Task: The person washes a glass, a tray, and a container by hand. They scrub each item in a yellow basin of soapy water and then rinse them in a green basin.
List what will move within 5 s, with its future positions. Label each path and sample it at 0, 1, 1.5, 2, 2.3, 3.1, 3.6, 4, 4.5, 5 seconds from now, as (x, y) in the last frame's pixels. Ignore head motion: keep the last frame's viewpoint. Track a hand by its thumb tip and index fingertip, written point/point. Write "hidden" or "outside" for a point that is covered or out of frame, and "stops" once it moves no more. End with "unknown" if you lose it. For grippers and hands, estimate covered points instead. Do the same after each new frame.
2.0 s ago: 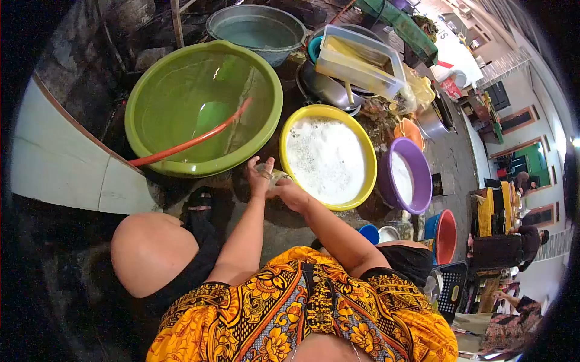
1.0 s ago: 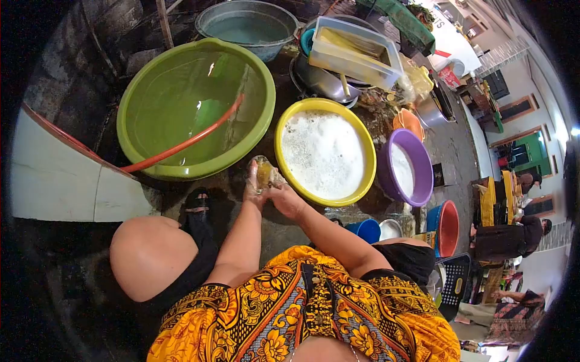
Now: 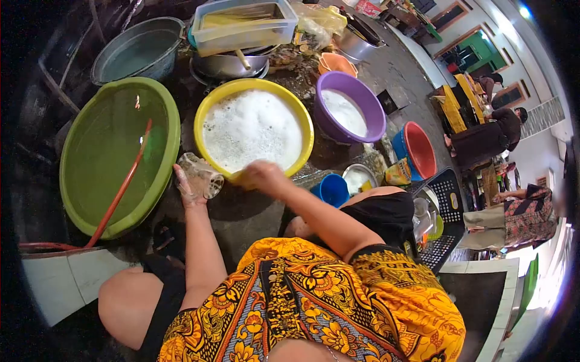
clear drinking glass: (201, 176) (198, 188) (195, 184) (190, 178) (195, 174) (206, 189) (199, 183) (202, 148) (109, 147) (131, 168)
left hand: (174, 166)/(193, 157) (182, 184)/(190, 179) (182, 179)/(190, 173) (198, 174)/(180, 178) (208, 178)/(182, 168) (190, 186)/(200, 182) (192, 171)/(179, 178) (213, 150)/(193, 140) (113, 137)/(97, 149) (135, 167)/(128, 169)
right hand: (245, 181)/(246, 175) (260, 138)/(263, 134) (245, 140)/(247, 137) (236, 144)/(237, 140) (232, 150)/(223, 156) (255, 148)/(257, 145) (231, 148)/(228, 144) (366, 108)/(360, 99) (316, 93)/(316, 81) (277, 15)/(279, 14)

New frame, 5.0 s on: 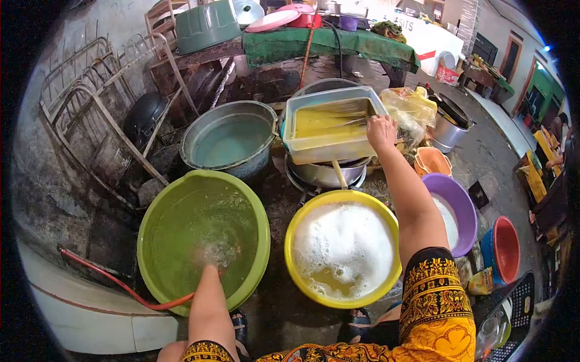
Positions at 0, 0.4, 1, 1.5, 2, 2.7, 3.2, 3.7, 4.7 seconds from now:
clear drinking glass: (216, 253) (221, 266) hidden hidden hidden hidden hidden hidden hidden
clear rectangular plastic container: (333, 125) (336, 129) (333, 149) (334, 167) (357, 228) (351, 292) (332, 327) (323, 323) (288, 310)
rectangular metal tray: (333, 122) (336, 126) (334, 147) (333, 167) (356, 230) (350, 294) (331, 326) (320, 319) (288, 307)
metal tongs: (344, 119) (344, 119) (347, 148) (344, 164) (362, 226) (342, 303) (330, 328) (325, 316) (289, 300)
left hand: (220, 254)/(213, 253) (222, 264)/(219, 263) (268, 148)/(262, 155) (286, 163)/(277, 166) (301, 240)/(293, 247) (294, 325)/(287, 332) outside (262, 349)/(256, 352) (243, 338)/(246, 340)
right hand: (373, 125)/(375, 122) (391, 134)/(394, 136) (392, 168)/(390, 167) (404, 187)/(400, 175) (436, 249)/(428, 233) (429, 309)/(421, 290) (413, 340)/(402, 323) (394, 351)/(389, 327) (318, 352)/(320, 331)

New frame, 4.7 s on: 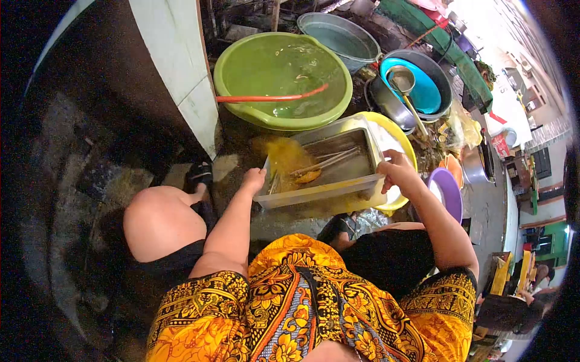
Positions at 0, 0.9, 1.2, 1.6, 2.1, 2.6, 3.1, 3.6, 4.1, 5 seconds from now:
clear rectangular plastic container: (322, 166) (318, 171) (313, 170) (310, 165) (303, 169) (276, 179) (288, 177) (287, 180) (285, 177) (282, 179)
rectangular metal tray: (322, 165) (318, 167) (313, 168) (311, 168) (305, 170) (275, 181) (287, 178) (286, 180) stops
metal tongs: (326, 160) (325, 162) (321, 161) (317, 161) (312, 160) (286, 168) stops
yellow-orange food scrap: (307, 176) (307, 176) (307, 176) (307, 176) (307, 176) (307, 176) (307, 176) (273, 168) (293, 174) (503, 115)
left hand: (265, 169)/(263, 176) (266, 175)/(265, 182) (264, 174)/(266, 179) (263, 170)/(262, 176) (255, 165)/(251, 168) (231, 166)/(226, 172) (245, 166)/(241, 173) (244, 166)/(246, 168) (244, 166)/(241, 173) (242, 166)/(239, 171)
right hand: (381, 167)/(380, 161) (343, 150)/(352, 145) (333, 132)/(337, 136) (327, 118)/(329, 123) (344, 183)/(353, 177) (318, 217)/(322, 216) (294, 180)/(291, 166) (284, 182)/(283, 177) (291, 185)/(292, 182) (495, 131)/(494, 129)

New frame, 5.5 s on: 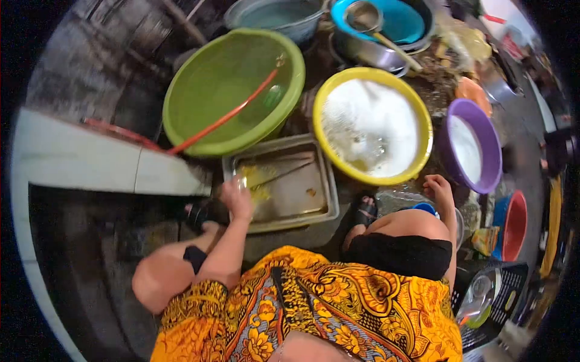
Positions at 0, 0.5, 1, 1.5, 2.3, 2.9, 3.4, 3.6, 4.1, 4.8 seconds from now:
yellow sponge: hidden hidden hidden (430, 175) (419, 176) (428, 186) (438, 199) (443, 196) (442, 191) (442, 190)
metal tongs: (279, 171) (279, 171) (280, 172) (290, 175) (282, 184) (295, 188) (416, 191) (428, 190) (423, 189) (415, 192)
left hand: (244, 186)/(240, 179) (275, 173)/(284, 178) (282, 177)/(286, 175) (286, 169)/(290, 166) (281, 196)/(286, 201) (293, 194)/(301, 203) (413, 200)/(409, 207) (423, 198)/(421, 203) (419, 197)/(418, 201) (417, 193)/(414, 200)
right hand: (429, 178)/(427, 176) (386, 149)/(391, 148) (371, 139)/(372, 136) (356, 155)/(350, 150) (419, 176)/(420, 175) (442, 219)/(444, 216) (428, 206)/(436, 196) (436, 201)/(441, 193) (435, 198)/(437, 192) (434, 199)/(441, 189)

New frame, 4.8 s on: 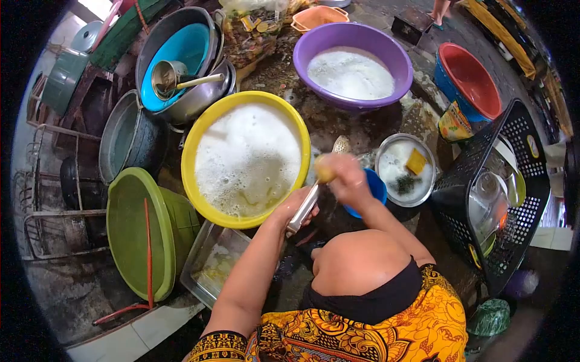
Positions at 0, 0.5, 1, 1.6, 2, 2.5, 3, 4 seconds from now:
yellow sponge: (324, 171) (298, 196) (337, 146) (337, 183) (371, 142) (316, 175) (302, 189) (325, 158)
metal tongs: (315, 187) (310, 186) (314, 187) (299, 180) (309, 184) (310, 194) (312, 190) (309, 184)
left hand: (316, 187)/(322, 195) (302, 183)/(311, 199) (308, 188)/(309, 180) (294, 183)/(291, 172) (297, 198)/(290, 185) (306, 210)/(297, 206) (304, 209)/(296, 205) (302, 207)/(293, 203)
right hand: (335, 179)/(328, 166) (307, 195)/(297, 186) (346, 153)/(343, 142) (341, 187)/(348, 182) (368, 146)/(373, 145) (315, 178)/(321, 173) (306, 185)/(314, 183) (322, 154)/(327, 156)

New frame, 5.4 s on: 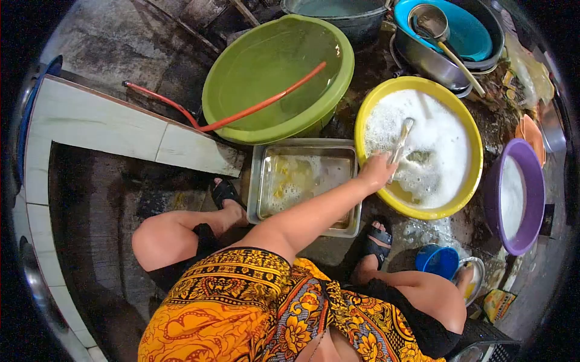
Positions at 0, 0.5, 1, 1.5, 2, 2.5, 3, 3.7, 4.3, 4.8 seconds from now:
yellow sponge: hidden hidden hidden hidden (497, 283) (498, 281) (505, 265) (446, 213) (346, 203) (352, 208)
left hand: (396, 167)/(390, 161) (209, 54)/(206, 50) (153, 61)/(148, 69) (126, 79)/(120, 90) (124, 77)/(126, 81) (133, 69)/(138, 70) (198, 17)/(193, 19) (295, 160)/(291, 149) (272, 188)/(268, 174) (291, 205)/(290, 192)
right hand: (470, 263)/(475, 264) (489, 262)/(493, 262) (504, 213)/(509, 212) (507, 227)/(513, 225) (498, 286)/(502, 287) (494, 287)/(496, 290) (509, 264)/(510, 260) (453, 213)/(453, 200) (347, 210)/(348, 199) (358, 214)/(355, 201)

